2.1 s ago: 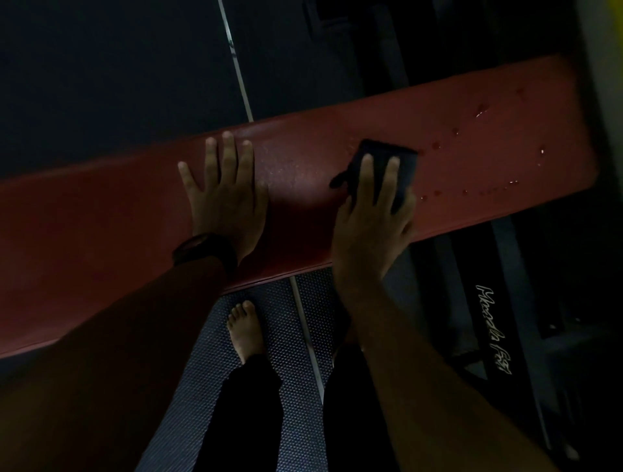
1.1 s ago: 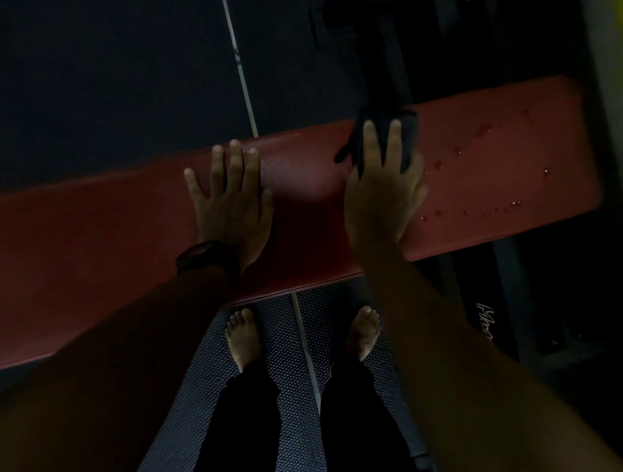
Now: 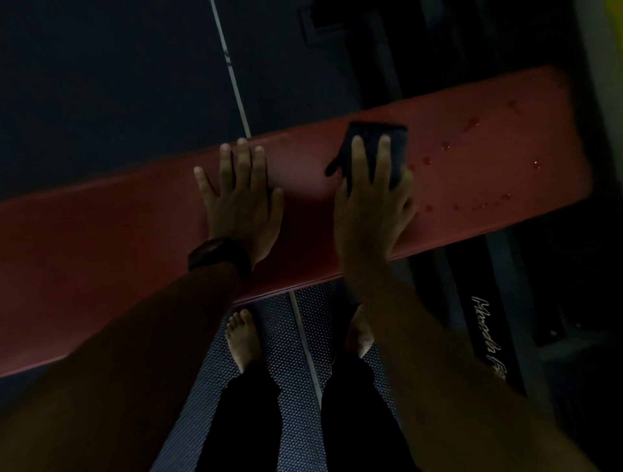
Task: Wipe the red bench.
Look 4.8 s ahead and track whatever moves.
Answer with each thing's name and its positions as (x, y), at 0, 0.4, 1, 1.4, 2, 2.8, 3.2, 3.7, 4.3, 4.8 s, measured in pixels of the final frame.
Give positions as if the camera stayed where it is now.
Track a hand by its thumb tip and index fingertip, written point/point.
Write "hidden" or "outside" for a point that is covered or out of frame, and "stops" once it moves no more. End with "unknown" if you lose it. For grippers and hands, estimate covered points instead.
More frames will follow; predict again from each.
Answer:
dark folded cloth: (373, 156) (384, 153) (407, 187) (372, 167) (420, 155) (366, 144) (411, 154) (413, 168) (392, 184) (397, 189)
left hand: (277, 187)/(254, 149) (286, 191)/(269, 153) (295, 198)/(280, 158) (304, 191)/(292, 152) (315, 184)/(299, 147) (335, 171)/(312, 137) (346, 170)/(322, 132) (355, 177)/(336, 139) (360, 191)/(344, 152) (360, 189)/(349, 145)
right hand: (341, 182)/(362, 142) (366, 183)/(374, 142) (375, 206)/(400, 170) (364, 198)/(361, 159) (395, 184)/(416, 142) (355, 179)/(347, 139) (375, 184)/(393, 141) (379, 197)/(394, 153) (372, 219)/(366, 183) (371, 224)/(377, 182)

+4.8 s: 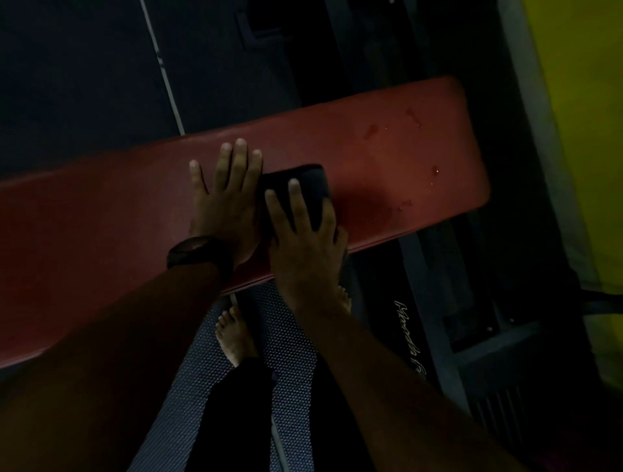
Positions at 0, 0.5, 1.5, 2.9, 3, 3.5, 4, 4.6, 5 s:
dark folded cloth: (296, 199) (315, 197) (334, 144) (384, 149) (348, 151) (357, 173) (377, 178) (376, 128) (370, 144)
left hand: (263, 199)/(249, 153) (271, 179)/(256, 144) (289, 158)/(270, 123) (308, 169)/(284, 128) (308, 173)/(285, 131) (313, 186)/(295, 144) (320, 189)/(304, 144) (333, 173)/(313, 128) (340, 164)/(317, 123)
right hand: (272, 234)/(273, 191) (286, 227)/(295, 185) (314, 180)/(317, 139) (351, 176)/(370, 132) (332, 187)/(329, 147) (337, 209)/(339, 167) (350, 212)/(359, 169) (373, 163)/(366, 121) (355, 181)/(354, 138)

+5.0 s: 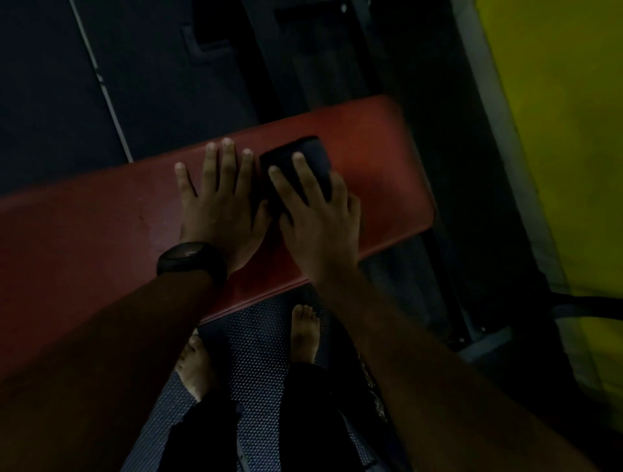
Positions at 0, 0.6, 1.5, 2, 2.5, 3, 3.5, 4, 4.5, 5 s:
dark folded cloth: (296, 174) (315, 129) (318, 117) (346, 110) (363, 120) (364, 135) (391, 161) (320, 202) outside hidden
left hand: (266, 196)/(240, 152) (272, 186)/(250, 138) (294, 188)/(279, 138) (293, 192)/(281, 142) (298, 199)/(288, 149) (299, 204)/(294, 155) (298, 205)/(295, 157) (226, 224)/(219, 180) (1, 271)/(4, 243) unknown
right hand: (283, 214)/(278, 169) (311, 165)/(301, 116) (301, 147)/(299, 105) (327, 138)/(336, 94) (342, 144)/(354, 101) (343, 162)/(354, 119) (366, 186)/(387, 145) (285, 229)/(307, 191) (9, 294)/outside unknown

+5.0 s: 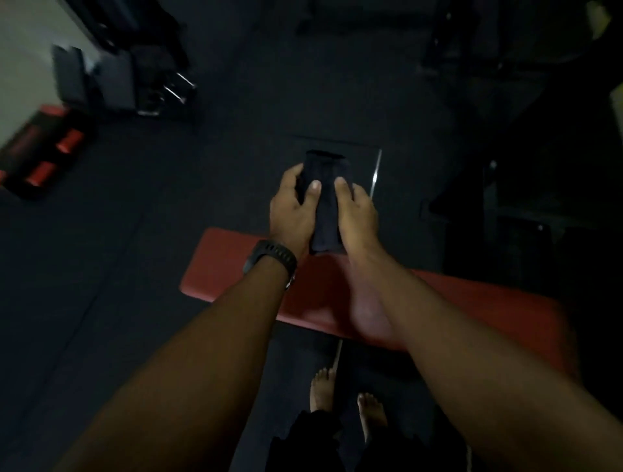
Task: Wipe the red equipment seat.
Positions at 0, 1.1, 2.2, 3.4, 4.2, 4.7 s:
dark folded cloth: (325, 200) hidden outside outside outside outside

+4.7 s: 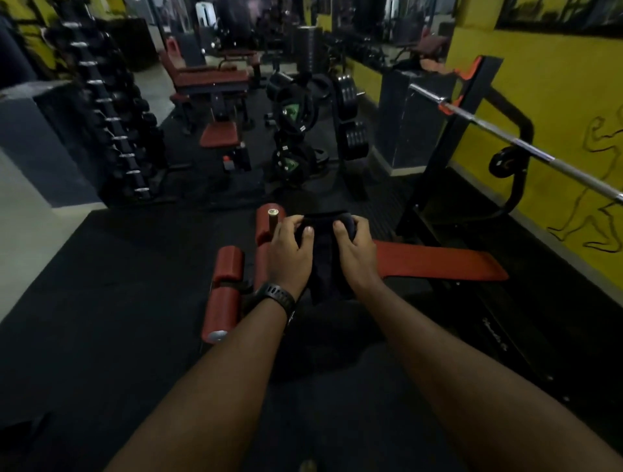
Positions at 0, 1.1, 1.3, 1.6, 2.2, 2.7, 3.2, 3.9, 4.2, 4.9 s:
dark folded cloth: (326, 253) (310, 254) (309, 254) (311, 244) (319, 245) (314, 242) (316, 234) (304, 233) (313, 227) (304, 231)
left hand: (306, 229)/(302, 220) (301, 255)/(296, 244) (298, 257)/(294, 246) (297, 259)/(293, 245) (294, 261)/(293, 246) (294, 258)/(293, 244) (293, 258)/(292, 245) stops
right hand: (339, 222)/(342, 219) (315, 244)/(317, 239) (300, 257)/(309, 246) (304, 251)/(308, 237) (309, 252)/(316, 238) (308, 250)/(312, 236) (309, 240)/(314, 228) (297, 243)/(298, 230) (305, 233)/(311, 221) (300, 241)/(298, 228)

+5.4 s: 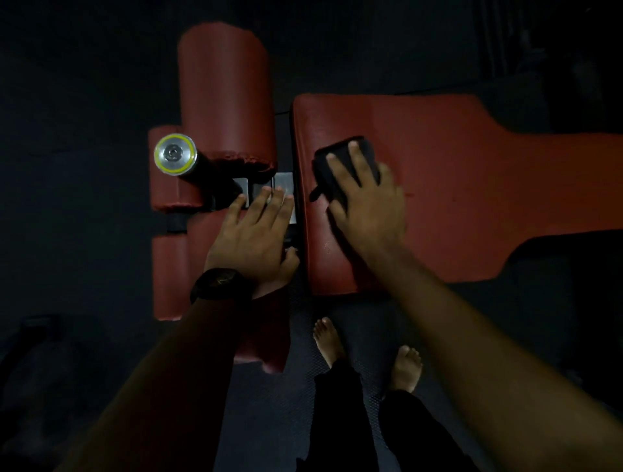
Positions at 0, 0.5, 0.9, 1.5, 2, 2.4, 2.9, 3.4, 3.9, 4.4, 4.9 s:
dark folded cloth: (347, 170) (356, 201) (354, 231) (385, 201) (392, 177) (349, 152) (376, 114) (370, 100) (386, 108) (419, 203) (432, 229)
left hand: (290, 250)/(280, 201) (292, 247)/(282, 195) (296, 248)/(286, 192) (295, 249)/(284, 194) (295, 250)/(284, 196) (295, 251)/(286, 195) (297, 252)/(287, 197) (295, 253)/(286, 199) (297, 253)/(288, 196) (305, 249)/(301, 195) (361, 199)/(353, 158)
right hand: (335, 200)/(336, 156) (344, 235)/(350, 189) (333, 258)/(346, 214) (363, 220)/(385, 178) (371, 193)/(395, 155) (338, 175)/(346, 131) (361, 133)/(374, 92) (354, 120)/(368, 78) (366, 125)/(390, 85) (390, 217)/(420, 183) (395, 240)/(430, 210)

